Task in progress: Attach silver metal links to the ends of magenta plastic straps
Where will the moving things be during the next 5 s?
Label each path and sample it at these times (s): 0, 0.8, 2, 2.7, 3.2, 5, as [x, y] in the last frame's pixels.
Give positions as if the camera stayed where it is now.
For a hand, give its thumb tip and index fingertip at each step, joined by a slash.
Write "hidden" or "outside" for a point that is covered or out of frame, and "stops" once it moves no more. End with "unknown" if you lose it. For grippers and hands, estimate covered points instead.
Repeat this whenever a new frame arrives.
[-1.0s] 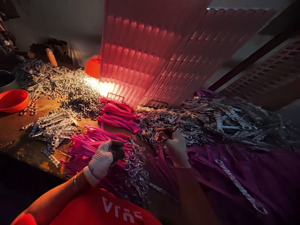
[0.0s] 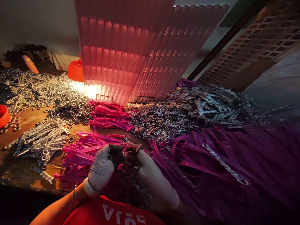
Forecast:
magenta plastic strap: hidden hidden [113, 151] [97, 168] [83, 174] [108, 143]
silver metal link: [126, 150] [117, 145] [128, 167] [113, 144] [116, 151] [131, 147]
left hand: [123, 155]/[123, 149] [113, 144]/[116, 137] [102, 132]/[105, 131] [110, 146]/[110, 150] [109, 154]/[107, 161] [103, 128]/[108, 132]
right hand: [131, 158]/[124, 153] [120, 152]/[116, 153] [124, 165]/[122, 170] [124, 150]/[118, 150] [124, 156]/[121, 156] [134, 154]/[132, 153]

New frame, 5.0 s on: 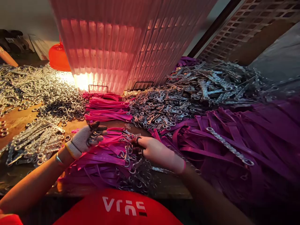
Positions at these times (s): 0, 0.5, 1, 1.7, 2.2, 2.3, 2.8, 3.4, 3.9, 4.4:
magenta plastic strap: hidden hidden hidden hidden hidden hidden [116, 137] [111, 186] [111, 189] [114, 184]
silver metal link: hidden [129, 142] [123, 142] [122, 127] [123, 132] [124, 133] [126, 140] [120, 149] [115, 144] [118, 144]
left hand: [99, 125]/[105, 128] [123, 146]/[124, 148] [124, 145]/[123, 149] [118, 128]/[117, 130] [117, 127]/[118, 129] [119, 128]/[121, 129] [108, 122]/[111, 126] [106, 132]/[108, 138] [114, 148]/[111, 155] [121, 150]/[119, 155]
right hand: [135, 148]/[133, 147] [145, 145]/[138, 140] [133, 151]/[122, 142] [131, 133]/[126, 133] [127, 124]/[127, 123] [127, 126]/[126, 125] [131, 147]/[126, 151] [127, 160]/[118, 161] [126, 153]/[120, 152] [134, 155]/[126, 151]

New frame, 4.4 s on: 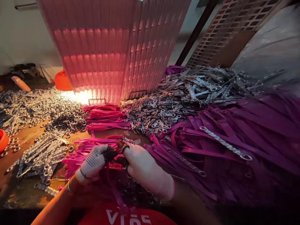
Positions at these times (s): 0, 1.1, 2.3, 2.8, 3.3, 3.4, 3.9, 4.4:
magenta plastic strap: [112, 186] [105, 147] hidden hidden hidden hidden hidden hidden
magenta plastic strap: hidden hidden hidden hidden [105, 128] [105, 127] [103, 128] [108, 158]
silver metal link: [117, 151] [128, 140] hidden hidden hidden hidden hidden hidden
silver metal link: hidden hidden [118, 149] [114, 150] [124, 142] [126, 141] [135, 134] [126, 141]
left hand: [117, 154]/[117, 159] [94, 134]/[100, 138] [114, 153]/[114, 153] [110, 146]/[109, 151] [129, 128]/[127, 125] [128, 129]/[126, 126] [123, 132]/[124, 129] [124, 139]/[121, 143]
right hand: [131, 158]/[123, 156] [135, 132]/[134, 133] [126, 154]/[117, 150] [120, 156]/[119, 157] [140, 138]/[137, 135] [141, 139]/[137, 136] [138, 138]/[132, 134] [135, 148]/[128, 145]

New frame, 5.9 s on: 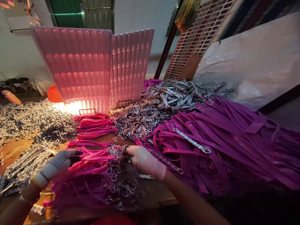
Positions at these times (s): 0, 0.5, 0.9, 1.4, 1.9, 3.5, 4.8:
magenta plastic strap: hidden hidden hidden hidden hidden [98, 171] [102, 208]
silver metal link: hidden hidden [128, 133] [110, 152] [106, 164] hidden [105, 166]
bunch of small metal clips: hidden [90, 159] [90, 169] hidden hidden hidden hidden
right hand: [127, 155]/[127, 155] [122, 133]/[123, 130] [127, 133]/[125, 133] [112, 149]/[111, 149] [122, 174]/[115, 175] [112, 186]/[105, 185] [117, 171]/[114, 170]

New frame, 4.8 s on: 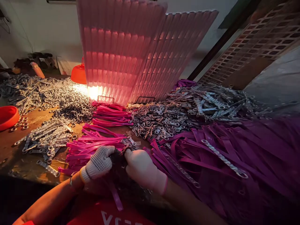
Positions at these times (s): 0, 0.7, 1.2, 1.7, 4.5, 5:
magenta plastic strap: [112, 187] [108, 140] hidden hidden hidden hidden
silver metal link: [120, 153] [132, 143] hidden hidden hidden hidden
silver metal link: hidden hidden [144, 134] [119, 143] hidden [116, 157]
left hand: [118, 157]/[120, 160] [97, 137]/[97, 136] [105, 133]/[112, 137] [115, 149]/[115, 134] [111, 161]/[109, 167] [108, 163]/[112, 166]
right hand: [131, 161]/[127, 158] [144, 150]/[143, 150] [148, 139]/[143, 137] [122, 149]/[116, 146] [125, 152]/[122, 152] [128, 159]/[125, 160]

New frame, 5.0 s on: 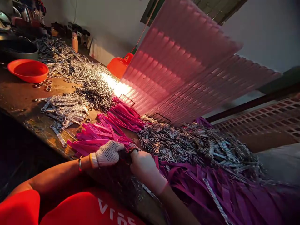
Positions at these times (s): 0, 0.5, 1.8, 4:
magenta plastic strap: [117, 167] [128, 146] hidden hidden
silver metal link: [127, 152] [145, 162] hidden hidden
silver metal link: hidden hidden [138, 145] [121, 148]
left hand: [121, 154]/[124, 158] [123, 131]/[123, 127] [135, 143]/[132, 132] unknown
right hand: [137, 159]/[133, 158] [151, 162]/[145, 162] [142, 147]/[137, 137] [128, 154]/[119, 148]

